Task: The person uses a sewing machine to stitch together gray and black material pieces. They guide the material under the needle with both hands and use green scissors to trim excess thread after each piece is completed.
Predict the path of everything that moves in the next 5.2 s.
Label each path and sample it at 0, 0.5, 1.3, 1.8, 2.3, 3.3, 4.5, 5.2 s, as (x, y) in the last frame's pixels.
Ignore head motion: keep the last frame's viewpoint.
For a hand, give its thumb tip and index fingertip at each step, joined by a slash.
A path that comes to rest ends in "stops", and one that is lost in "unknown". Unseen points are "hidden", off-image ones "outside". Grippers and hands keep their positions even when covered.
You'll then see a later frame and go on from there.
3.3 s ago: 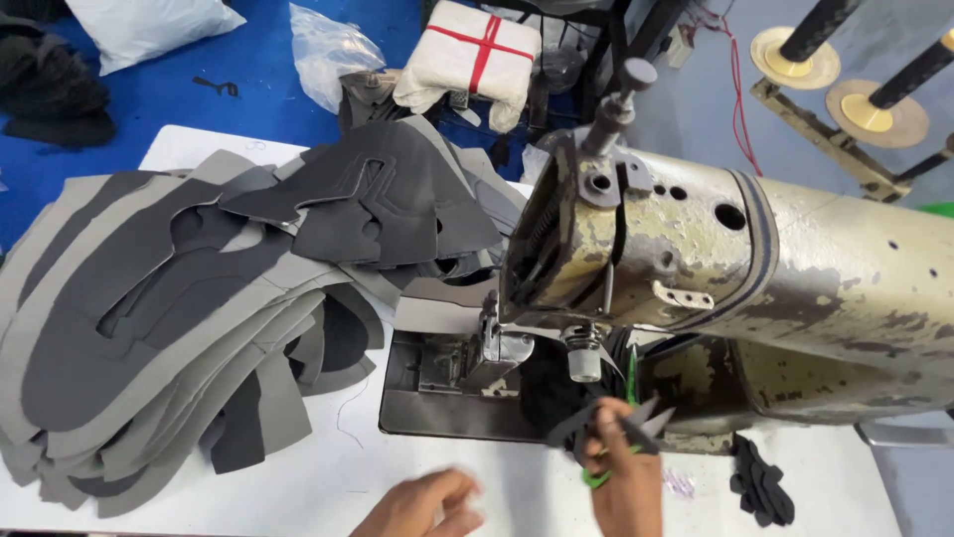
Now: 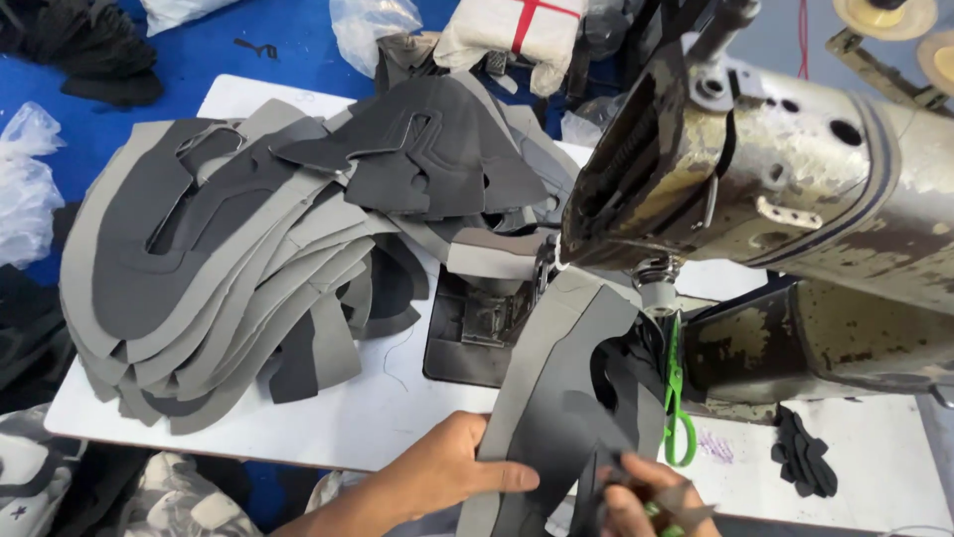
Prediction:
green-handled thread snips: (671, 516) (575, 456) (547, 435) (565, 455) (633, 481) (647, 482) (565, 466) (570, 457)
gray and black shoe upper: (566, 410) (477, 411) (476, 413) (474, 415) (508, 416) (522, 411) (498, 419) (496, 414)
curved black trim strip: (596, 440) (515, 408) (489, 402) (487, 399) (499, 394) (499, 385) (514, 410) (511, 403)
left hand: (532, 482)/(541, 457) (463, 451)/(468, 439) (475, 477)/(459, 432) (470, 475)/(468, 432) (481, 468)/(477, 433) (480, 458)/(475, 437) (490, 489)/(487, 452) (490, 479)/(494, 428)
right hand: (623, 493)/(633, 470) (525, 451)/(533, 440) (499, 433)/(512, 406) (519, 440)/(529, 409) (592, 462)/(599, 436) (595, 463)/(627, 421) (513, 459)/(541, 405) (525, 442)/(545, 408)

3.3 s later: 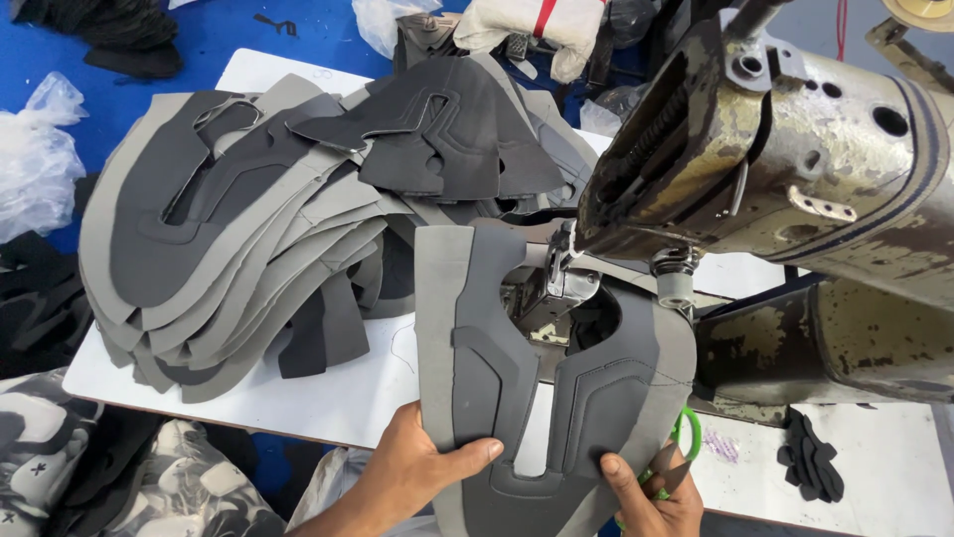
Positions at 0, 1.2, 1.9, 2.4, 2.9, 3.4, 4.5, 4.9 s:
green-handled thread snips: (662, 480) (579, 461) (584, 452) (617, 434) (615, 428) (592, 457) (567, 393) (559, 380)
gray and black shoe upper: (537, 403) (512, 409) (510, 404) (505, 408) (512, 413) (522, 404) (487, 352) (487, 343)
curved black trim strip: (514, 376) (528, 402) (525, 394) (529, 402) (538, 427) (522, 427) (501, 368) (491, 353)
left hand: (493, 449)/(488, 428) (503, 480)/(499, 443) (504, 470)/(507, 418) (504, 479)/(505, 428) (508, 504)/(508, 455) (504, 434)/(500, 418) (534, 333)/(533, 331) (529, 318)/(543, 306)
right hand: (609, 459)/(642, 418) (526, 451)/(555, 397) (539, 435)/(559, 401) (560, 426)/(578, 380) (548, 423)/(558, 389) (534, 438)/(554, 418) (524, 373)/(535, 356) (517, 358)/(528, 350)

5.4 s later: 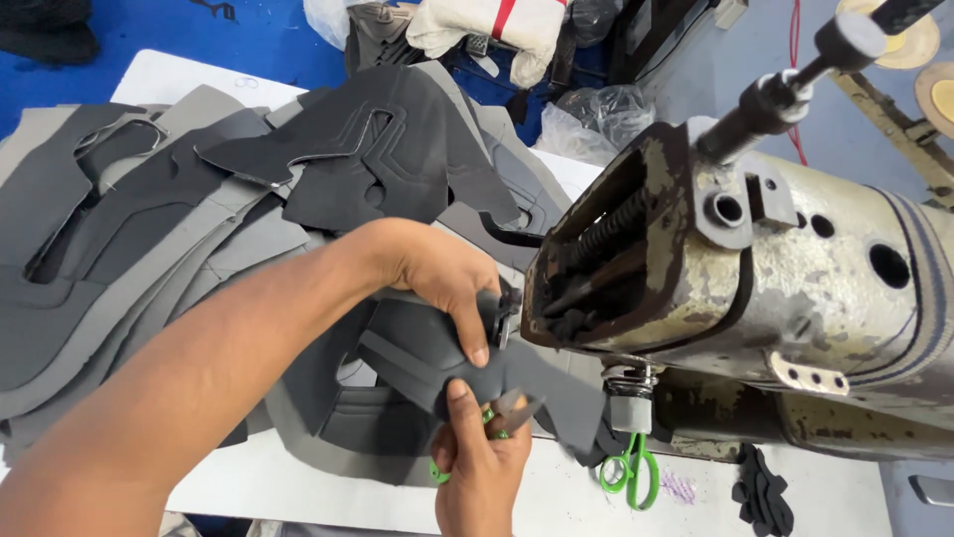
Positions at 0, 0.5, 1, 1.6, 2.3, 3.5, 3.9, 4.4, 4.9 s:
green-handled thread snips: (496, 422) (533, 411) (546, 413) (555, 387) (710, 513) hidden (435, 423) (448, 393) (438, 389)
gray and black shoe upper: (417, 380) (421, 399) (416, 395) (432, 389) (531, 403) (427, 497) stops
curved black trim strip: (422, 388) (454, 399) (461, 393) (470, 366) (505, 374) (497, 392) hidden hidden hidden
gray and black shoe upper: (484, 239) (484, 239) (484, 239) (484, 239) (484, 239) (397, 192) (168, 184) (243, 231) (254, 233)
left hand: (475, 364)/(479, 352) (482, 355)/(490, 344) (470, 375)/(500, 333) (479, 343)/(501, 307) (492, 345)/(483, 313) (409, 278)/(387, 216) (354, 296)/(333, 279) (367, 300)/(351, 296) (380, 313)/(366, 301)
right hand: (458, 386)/(473, 392) (491, 383)/(500, 393) (501, 384)/(534, 370) (509, 359)/(529, 355) (648, 469)/(692, 451) unknown

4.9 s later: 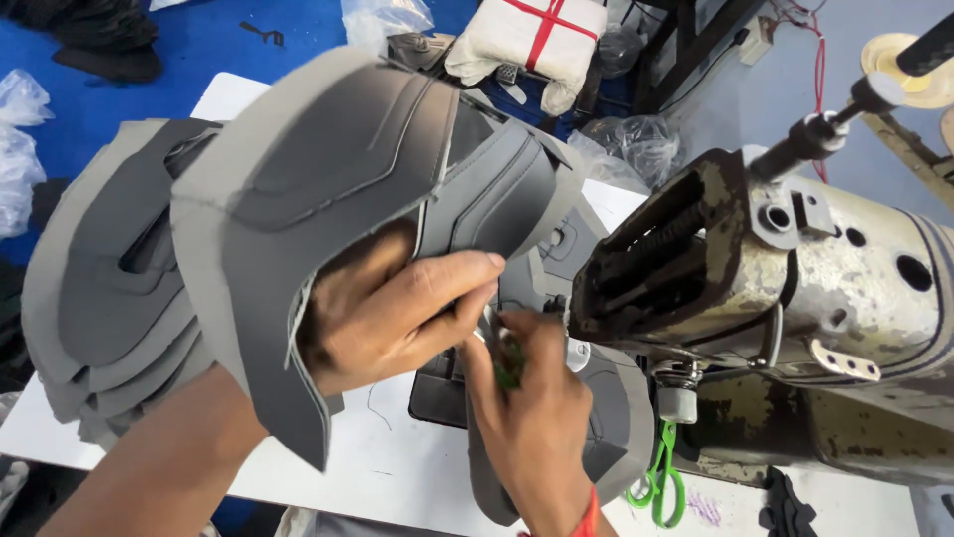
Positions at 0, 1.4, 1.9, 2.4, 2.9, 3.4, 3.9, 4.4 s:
green-handled thread snips: (505, 358) (676, 508) (682, 513) (674, 505) (673, 512) (670, 512) (679, 459) (663, 462)
gray and black shoe upper: (589, 391) (569, 402) (577, 395) (577, 386) (578, 385) (576, 376) (568, 335) (567, 326)
curved black trim strip: hidden (553, 354) (560, 350) (562, 329) (561, 322) (561, 312) (566, 283) (565, 268)
gray and black shoe upper: (373, 209) (470, 144) stops
left hand: (481, 276)/(489, 255) (548, 383)/(541, 365) (549, 383)/(544, 359) (556, 366)/(551, 346) (547, 380)/(541, 348) (544, 377)/(540, 351) (549, 345)/(543, 310) (542, 334)/(540, 300)
right hand: (467, 343)/(506, 329) (624, 478)/(664, 440) (630, 481)/(673, 441) (614, 473)/(652, 433) (614, 472)/(656, 433) (610, 469)/(659, 425) (622, 424)/(648, 400) (599, 434)/(635, 396)

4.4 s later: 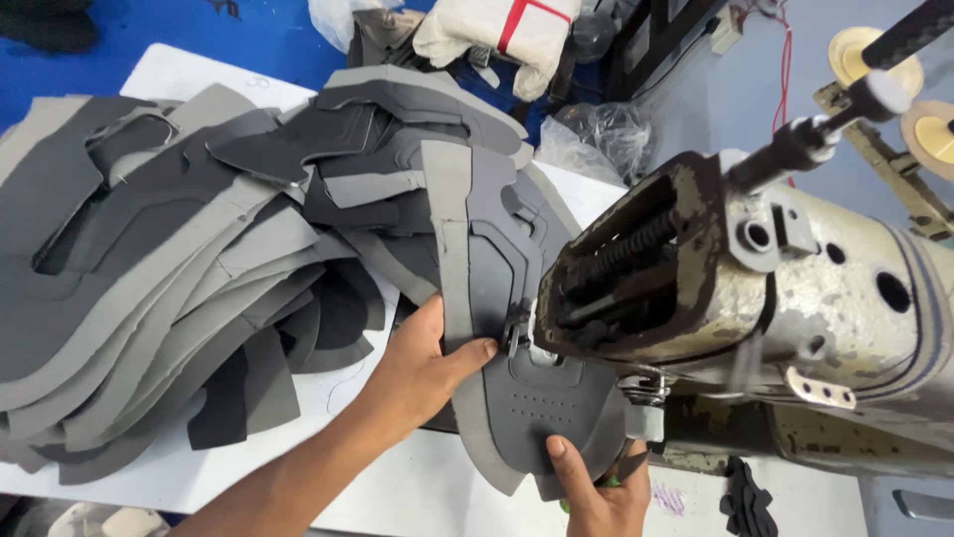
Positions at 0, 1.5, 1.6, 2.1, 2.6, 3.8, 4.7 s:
green-handled thread snips: (619, 473) (587, 431) (572, 425) (562, 407) (595, 440) (614, 428) (577, 441)
gray and black shoe upper: (522, 336) (454, 377) (452, 381) (445, 372) (478, 367) (520, 357) (497, 360)
left hand: (493, 346)/(494, 307) (494, 363)/(498, 321) (494, 364)/(502, 323) (485, 353)/(498, 313) (475, 383)/(483, 328) (488, 384)/(483, 327) (479, 394)/(475, 311)
right hand: (555, 444)/(594, 404) (547, 415)/(566, 383) (527, 408)/(557, 362) (520, 389)/(544, 350) (551, 423)/(590, 380) (573, 406)/(598, 372) (542, 418)/(556, 378)

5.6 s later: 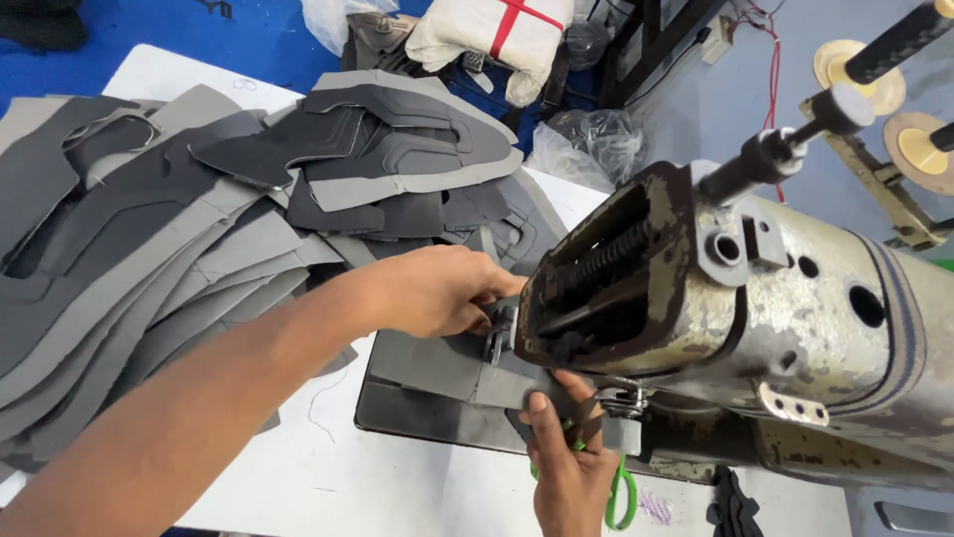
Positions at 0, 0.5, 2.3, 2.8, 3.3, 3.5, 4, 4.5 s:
green-handled thread snips: (574, 434) (570, 471) hidden hidden hidden outside outside outside
gray and black shoe upper: (470, 351) (516, 302) (465, 406) stops
gray and black shoe upper: (52, 239) (52, 239) outside outside (571, 533) (527, 508) (490, 488) (452, 490)
curved black trim strip: hidden hidden hidden hidden hidden outside (519, 510) (475, 503)
left hand: (474, 318)/(539, 305) (480, 300)/(522, 244) outside outside outside (490, 529)/(484, 493) outside outside
right hand: (540, 400)/(553, 380) (545, 458)/(545, 441) unknown

